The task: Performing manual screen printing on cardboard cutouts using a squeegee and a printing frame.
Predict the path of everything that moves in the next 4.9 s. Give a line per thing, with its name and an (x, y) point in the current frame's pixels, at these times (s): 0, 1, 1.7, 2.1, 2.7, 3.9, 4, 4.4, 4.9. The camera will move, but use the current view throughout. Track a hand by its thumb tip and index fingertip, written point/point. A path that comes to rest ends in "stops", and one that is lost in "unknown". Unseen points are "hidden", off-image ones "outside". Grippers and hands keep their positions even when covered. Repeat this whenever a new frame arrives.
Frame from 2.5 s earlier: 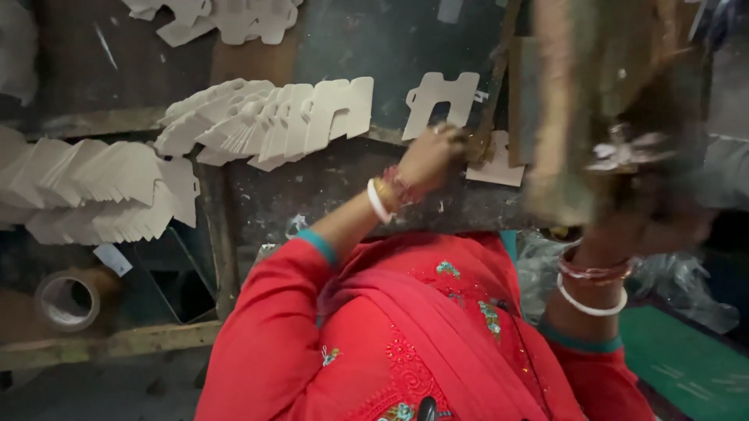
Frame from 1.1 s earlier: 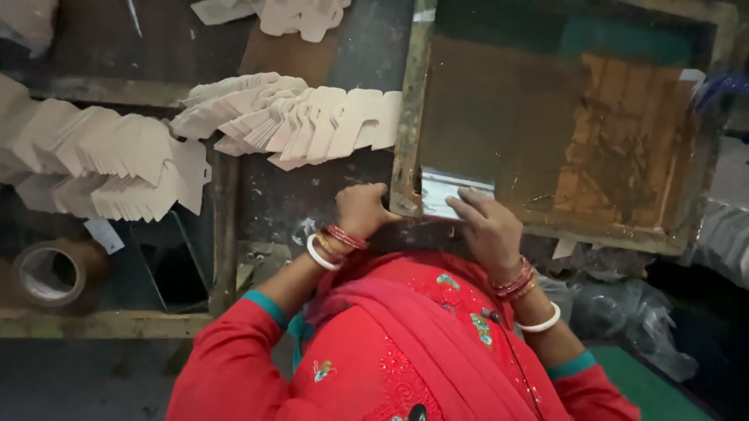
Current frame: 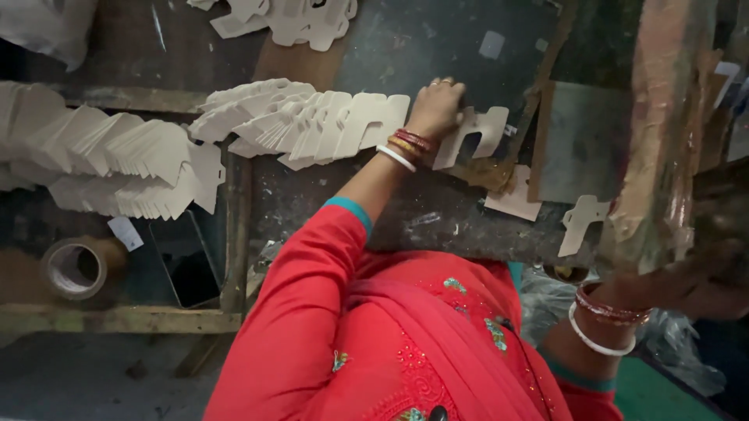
wooden screen printing frame: (667, 129) (657, 159) (671, 173) (564, 125) (563, 129) (655, 128) (662, 128) (647, 133) (657, 168)
small flat squeegee: hidden (722, 207) (741, 208) (486, 189) (458, 167) hidden hidden hidden (715, 213)
white cardboard cutout: (378, 117) (455, 136) (470, 131) hidden hidden (475, 124) (476, 123) hidden hidden
white cardboard cutout: hidden (375, 120) (375, 120) (375, 120) (375, 120) (375, 120) (375, 120) (375, 118) (441, 136)
left hand: (456, 109)/(455, 94) (458, 166)/(466, 158) (474, 161)/(488, 158) (418, 204)/(410, 195) (403, 222)/(381, 201) (458, 101)/(458, 83) (470, 101)/(467, 88) (386, 133)/(382, 112) (446, 166)/(455, 155)
right hand: (719, 248)/(736, 250) (718, 247)/(736, 212) (729, 247)/(746, 224) (512, 204)/(509, 186) (464, 188)/(452, 172) (641, 217)/(704, 239) (658, 227)/(720, 237) (645, 231)/(697, 239) (699, 243)/(707, 207)

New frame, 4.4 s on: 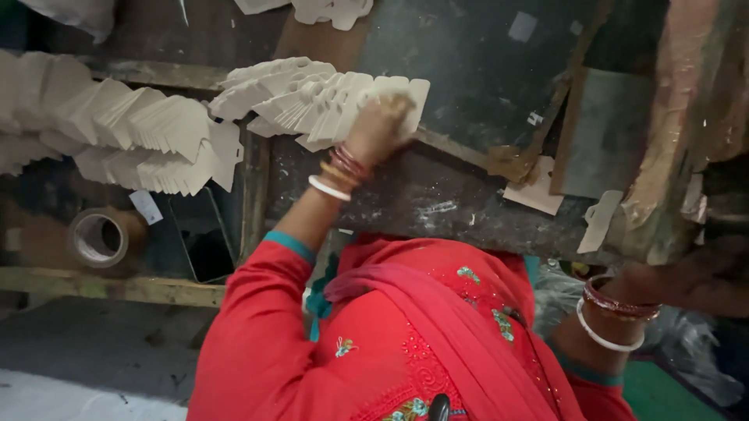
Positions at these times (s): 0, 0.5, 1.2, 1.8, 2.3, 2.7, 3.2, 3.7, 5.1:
wooden screen printing frame: (685, 123) (694, 159) (719, 163) (584, 112) (574, 117) (590, 117) (634, 113) (711, 116) (721, 157)
small flat squeegee: hidden outside outside (585, 151) (480, 97) (474, 166) (637, 178) hidden outside
white cardboard cutout: (398, 103) (464, 124) (497, 121) hidden hidden hidden (500, 108) hidden hidden
white cardboard cutout: hidden (377, 106) (377, 106) (377, 106) (377, 106) (377, 106) (377, 106) (377, 106) (502, 123)
left hand: (406, 120)/(403, 98) (466, 156)/(476, 145) (495, 150)/(516, 146) (428, 204)/(405, 184) (421, 210)/(397, 187) (423, 213)/(398, 188) (470, 157)/(486, 137) (426, 36)/(415, 28) (495, 152)/(517, 149)
right hand: (676, 225)/(732, 234) (735, 238)/(746, 200) (720, 202)/outside (583, 166)/(585, 149) (488, 114)/(486, 98) (473, 182)/(464, 165) (625, 193)/(650, 188) (684, 175)/(707, 161) outside

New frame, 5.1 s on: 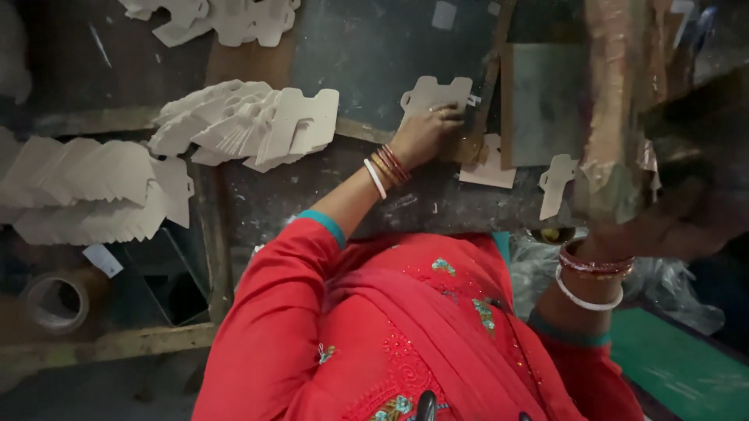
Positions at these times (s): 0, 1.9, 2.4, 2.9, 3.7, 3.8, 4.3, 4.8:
wooden screen printing frame: (626, 105) hidden (594, 35) (606, 58) (629, 103) (632, 104) (540, 76) (517, 79)
small flat squeegee: (696, 129) hidden hidden hidden (697, 138) (697, 139) (506, 148) (419, 128)
white cardboard cutout: (307, 116) (307, 116) (290, 98) (335, 102) (433, 96) (435, 97) (403, 114) hidden
left hand: (440, 131)/(461, 124) (430, 66)/(423, 53) (313, 90)/(290, 63) (360, 114)/(358, 109) (438, 121)/(458, 113) (441, 125)/(460, 118) (410, 167)/(415, 173) (385, 197)/(357, 179)

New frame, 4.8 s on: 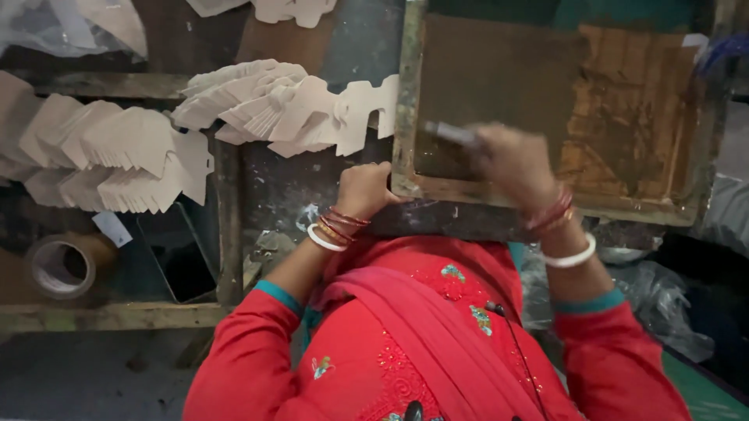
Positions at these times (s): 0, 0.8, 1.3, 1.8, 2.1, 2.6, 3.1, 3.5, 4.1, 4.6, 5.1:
wooden screen printing frame: (556, 99) (576, 95) (642, 92) (654, 68) (685, 81) (704, 122) (697, 131) (595, 92) (557, 79) (552, 83) (550, 96)
small flat squeegee: (456, 136) (487, 171) (662, 158) (697, 160) (721, 162) outside outside (558, 161) (532, 62) (466, 27) (450, 83)
white cardboard cutout: (370, 105) (370, 105) (370, 105) (367, 91) (437, 94) (485, 77) (490, 100) stops
left hand: (408, 200)/(382, 179) (426, 208)/(404, 184) (454, 70)/(453, 63) (397, 118)/(392, 103) (430, 125)/(428, 121) (478, 106)/(491, 102) (477, 135)/(494, 134) (441, 187)/(442, 194) (415, 198)/(384, 186) stops
right hand: (475, 147)/(470, 131) (492, 195)/(490, 177) (668, 191)/(693, 172) (699, 201)/(711, 196) (716, 199)/(732, 163) (739, 214)/outside (741, 205)/outside (577, 176)/(583, 166) (523, 85)/(531, 88) (467, 47)/(477, 39) (467, 97)/(458, 75)

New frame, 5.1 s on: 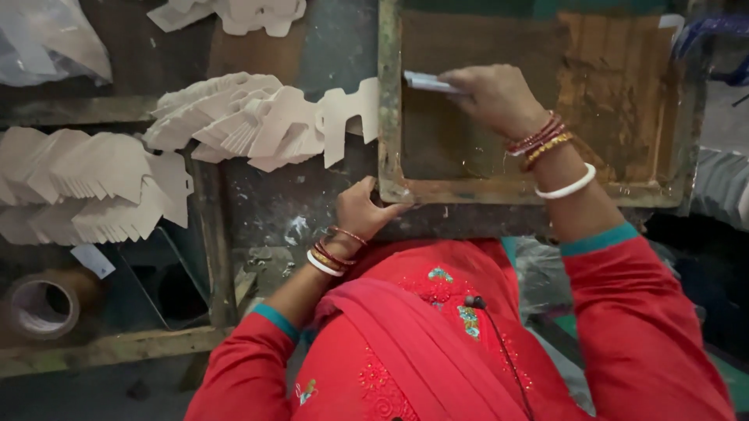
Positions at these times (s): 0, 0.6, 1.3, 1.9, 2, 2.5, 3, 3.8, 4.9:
wooden screen printing frame: (538, 88) (535, 103) (539, 86) (551, 90) (550, 88) (594, 91) (698, 93) (683, 115) (542, 90)
small flat squeegee: (435, 83) (471, 138) (490, 91) (447, 157) (445, 173) (616, 167) hidden hidden (532, 61)
white cardboard cutout: (350, 110) (350, 110) (350, 110) (350, 110) (350, 110) (350, 110) (350, 110) (467, 95) hidden
left hand: (409, 202)/(382, 191) (405, 205)/(379, 194) (409, 201)/(372, 187) (406, 206)/(373, 193) (406, 203)/(372, 192) (440, 139)/(446, 121) (402, 27)/(391, 19) (467, 124)/(485, 118) (402, 203)/(386, 184)
right hand: (454, 96)/(443, 74) (485, 145)/(464, 148) (505, 101)/(502, 85) (447, 176)/(436, 161) (449, 190)/(435, 176) (556, 181)/(572, 170) (611, 161)/(630, 149) (675, 151)/(711, 139) (535, 68)/(542, 59)

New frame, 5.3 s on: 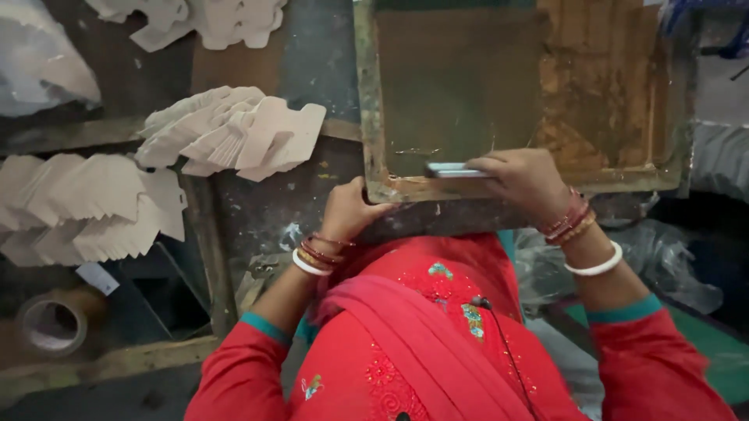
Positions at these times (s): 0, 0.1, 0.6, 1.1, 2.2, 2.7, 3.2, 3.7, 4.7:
wooden screen printing frame: (523, 82) (524, 79) (532, 81) (540, 64) (665, 50) (664, 69) (663, 94) (648, 79) (540, 67)
small flat squeegee: (459, 171) (439, 146) (443, 115) (469, 154) hidden hidden (743, 124) (690, 122) (446, 100)
white cardboard cutout: (288, 129) (288, 129) (288, 129) (288, 129) (293, 118) (385, 100) (449, 89) (447, 83) hidden
left hand: (396, 203)/(367, 191) (395, 202)/(366, 191) (396, 206)/(366, 196) (414, 202)/(394, 190) (323, 145)/(322, 131) (411, 125)/(411, 114) (459, 120)/(474, 103) (455, 138)/(477, 129) (402, 189)/(372, 174)
right hand: (482, 174)/(474, 160) (459, 150)/(457, 140) (448, 135)/(435, 120) (474, 170)/(471, 153) (633, 149)/(641, 134) unknown

